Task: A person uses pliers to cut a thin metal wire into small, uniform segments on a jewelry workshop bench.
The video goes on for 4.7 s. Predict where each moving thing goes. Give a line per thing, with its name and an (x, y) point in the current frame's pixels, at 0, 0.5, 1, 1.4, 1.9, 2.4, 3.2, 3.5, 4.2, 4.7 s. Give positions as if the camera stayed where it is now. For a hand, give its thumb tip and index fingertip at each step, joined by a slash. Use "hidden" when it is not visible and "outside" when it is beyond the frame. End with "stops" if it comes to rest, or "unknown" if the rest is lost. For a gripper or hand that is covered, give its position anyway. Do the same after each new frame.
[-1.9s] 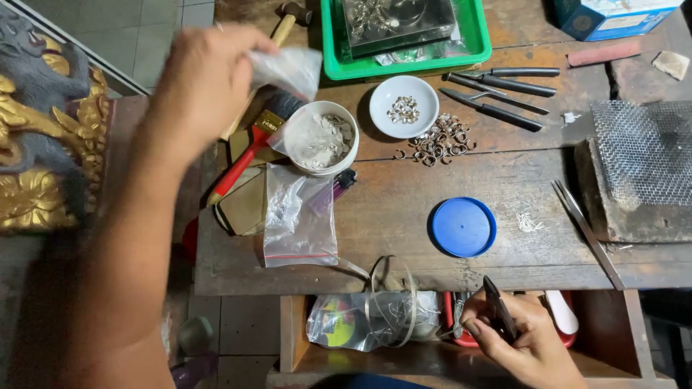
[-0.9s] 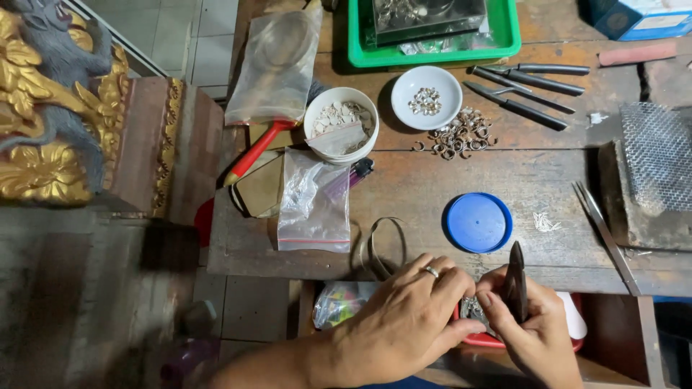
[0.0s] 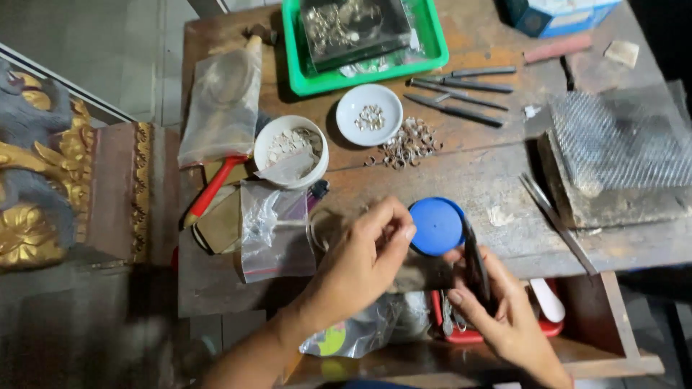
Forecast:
coiled thin silver metal strip: (328, 230) (350, 213) (387, 255) (418, 288) (412, 290) (414, 293) (418, 298) (419, 298) (420, 296) (422, 303)
dark metal cutting pliers: (475, 265) (478, 262) (449, 317) (477, 300) (489, 261) (480, 272) (475, 287) stops
left hand: (411, 231)/(405, 241) (431, 231)/(432, 235) unknown
right hand: (451, 293)/(448, 259) (471, 279)/(460, 250) (438, 326)/(414, 317) (461, 314)/(461, 285) (479, 276)/(470, 253) (469, 287)/(458, 269) (474, 306)/(458, 278) (474, 306)/(458, 278) (478, 307)/(462, 272) (475, 307)/(464, 292)

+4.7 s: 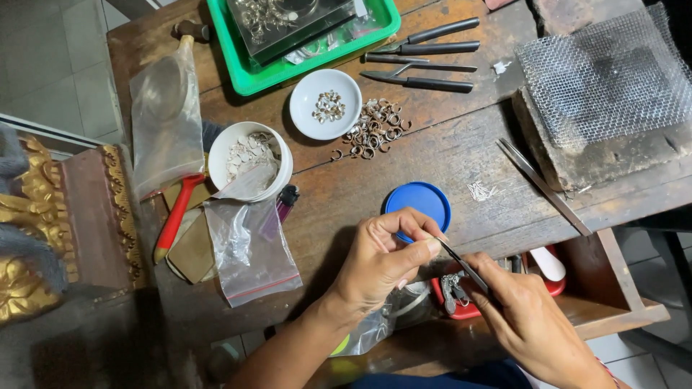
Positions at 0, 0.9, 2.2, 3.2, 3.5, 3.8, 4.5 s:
dark metal cutting pliers: (467, 269) (466, 265) (506, 264) (510, 249) (495, 265) (477, 273) (468, 272)
left hand: (437, 246)/(423, 253) (437, 241)/(424, 249) (417, 225)/(412, 230) (420, 233)/(421, 238) (427, 241)/(424, 245) (431, 247)/(426, 248) (433, 252)/(425, 260)
right hand: (467, 289)/(454, 275) (471, 284)/(484, 293) (495, 280)/(477, 297) (495, 287)/(478, 248) (484, 287)/(478, 277) (474, 294)/(458, 269) (471, 294)/(460, 282)

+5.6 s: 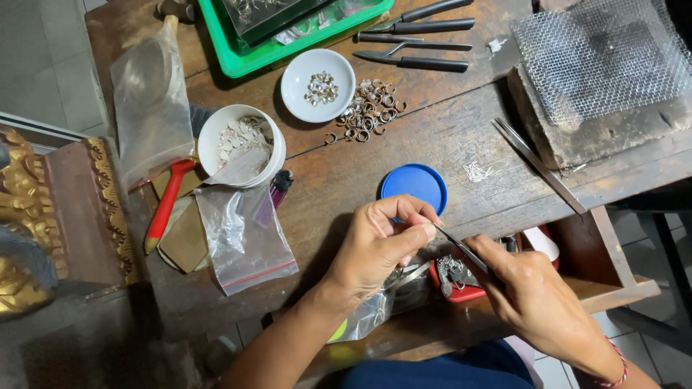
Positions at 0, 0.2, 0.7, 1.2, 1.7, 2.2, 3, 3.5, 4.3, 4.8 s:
coiled thin silver metal strip: (409, 278) (408, 275) (405, 273) (407, 274) (403, 273) (395, 279) stops
dark metal cutting pliers: (465, 250) (463, 245) (465, 244) (463, 244) (467, 234) (453, 221) (471, 219) (463, 233) (460, 239) (463, 221)
left hand: (432, 229)/(422, 235) (430, 228)/(419, 235) (427, 224)/(417, 231) (427, 222)/(414, 231) (418, 216)/(414, 224) (412, 213)/(408, 219) (410, 203)/(407, 209) (418, 218)/(411, 223) (416, 223)/(409, 231) (409, 211)/(405, 218)
right hand: (479, 271)/(474, 269) (469, 267)/(479, 271) (471, 266)/(475, 269) (472, 261)/(477, 268) (473, 255)/(475, 252) (452, 242)/(425, 197) (461, 242)/(444, 228) (457, 257)/(436, 236) (463, 258)/(439, 241) (461, 241)/(443, 209)

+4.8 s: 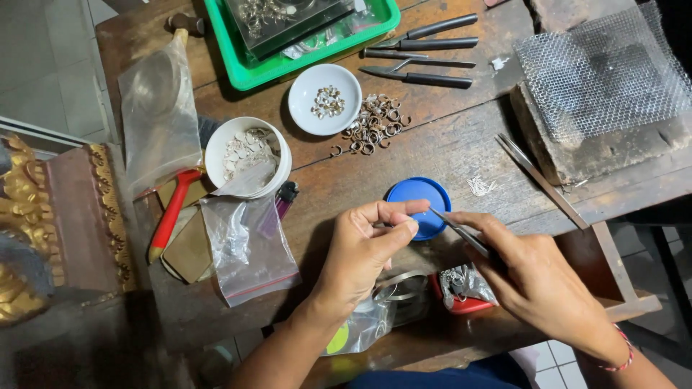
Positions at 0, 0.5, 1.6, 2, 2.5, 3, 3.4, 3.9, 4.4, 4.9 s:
dark metal cutting pliers: (465, 236) (485, 233) (476, 280) (478, 280) (478, 280) (478, 280) (478, 280) (478, 280) hidden hidden
black-handled snips: hidden hidden hidden outside outside (562, 258) (541, 262) (526, 261) (475, 270) (486, 268)
left hand: (414, 226)/(410, 233) (400, 216)/(394, 224) (391, 207)/(389, 207) (384, 209)/(387, 209) (410, 229)/(411, 231) (411, 226)/(407, 231) (415, 228)/(414, 230) (426, 237)/(419, 244) (429, 240)/(425, 245) (433, 246)/(430, 247)
right hand: (465, 257)/(446, 224) (488, 251)/(479, 219) (495, 290)/(494, 282) outside outside (537, 277)/(532, 263) (561, 249)/(514, 253) (499, 281)/(490, 248) (457, 284)/(446, 268) (466, 288)/(447, 260)

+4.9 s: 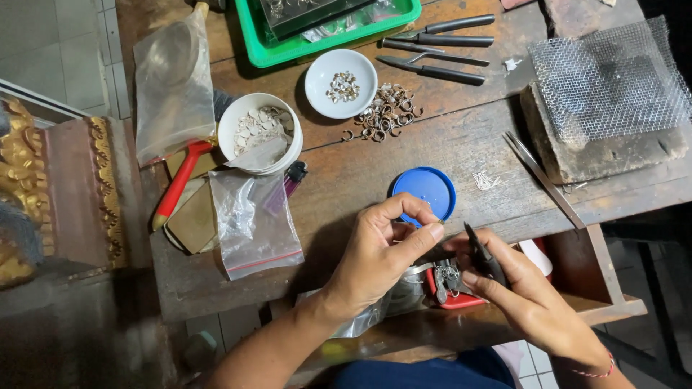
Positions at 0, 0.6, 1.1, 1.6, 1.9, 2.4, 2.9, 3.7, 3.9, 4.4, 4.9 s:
black-handled snips: (486, 257) (472, 261) (473, 263) (471, 266) (472, 264) (471, 262) (469, 255) (473, 255) (468, 250) (480, 232) (456, 236)
left hand: (438, 229)/(435, 230) (443, 236)/(436, 244) (444, 238)/(436, 242) (446, 241)/(438, 246) (444, 239)/(436, 245) (444, 236)/(432, 243) (442, 230)/(429, 237) (443, 233)/(433, 240) (439, 227)/(429, 236) (429, 214)/(420, 225) (419, 216)/(411, 222)
right hand: (464, 275)/(447, 248) (462, 278)/(447, 256) (453, 280)/(439, 262) (458, 281)/(448, 267) (458, 280)/(451, 268) (455, 277)/(460, 281) (468, 276)/(465, 274) (476, 279)/(463, 274) (479, 277)/(460, 267) (474, 252)/(465, 239) (466, 257)/(426, 191)

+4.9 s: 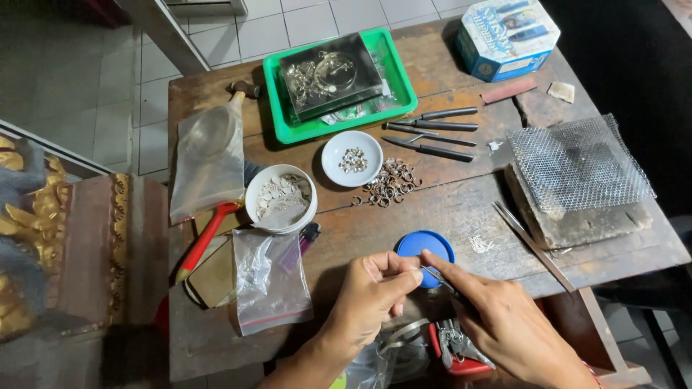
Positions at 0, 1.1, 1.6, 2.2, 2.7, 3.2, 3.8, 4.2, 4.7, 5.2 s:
black-handled snips: (454, 293) (480, 280) (463, 283) (479, 301) (481, 308) (480, 307) (473, 318) (472, 323) stops
left hand: (419, 273)/(413, 278) (409, 250)/(408, 256) (410, 251)/(410, 257) (428, 273)/(422, 276) (436, 284)/(431, 287) (438, 283)/(431, 288) (440, 288)/(433, 295) (443, 293)/(437, 299) (445, 296)/(439, 302) (446, 300)/(440, 304)
right hand: (465, 313)/(425, 250) (470, 293)/(453, 256) (455, 294)/(434, 250) (461, 316)/(449, 300) (459, 320)/(445, 299) (462, 325)/(458, 312) (458, 333)/(441, 316) (458, 336)/(442, 314) (459, 337)/(448, 324) (458, 343)/(443, 326)

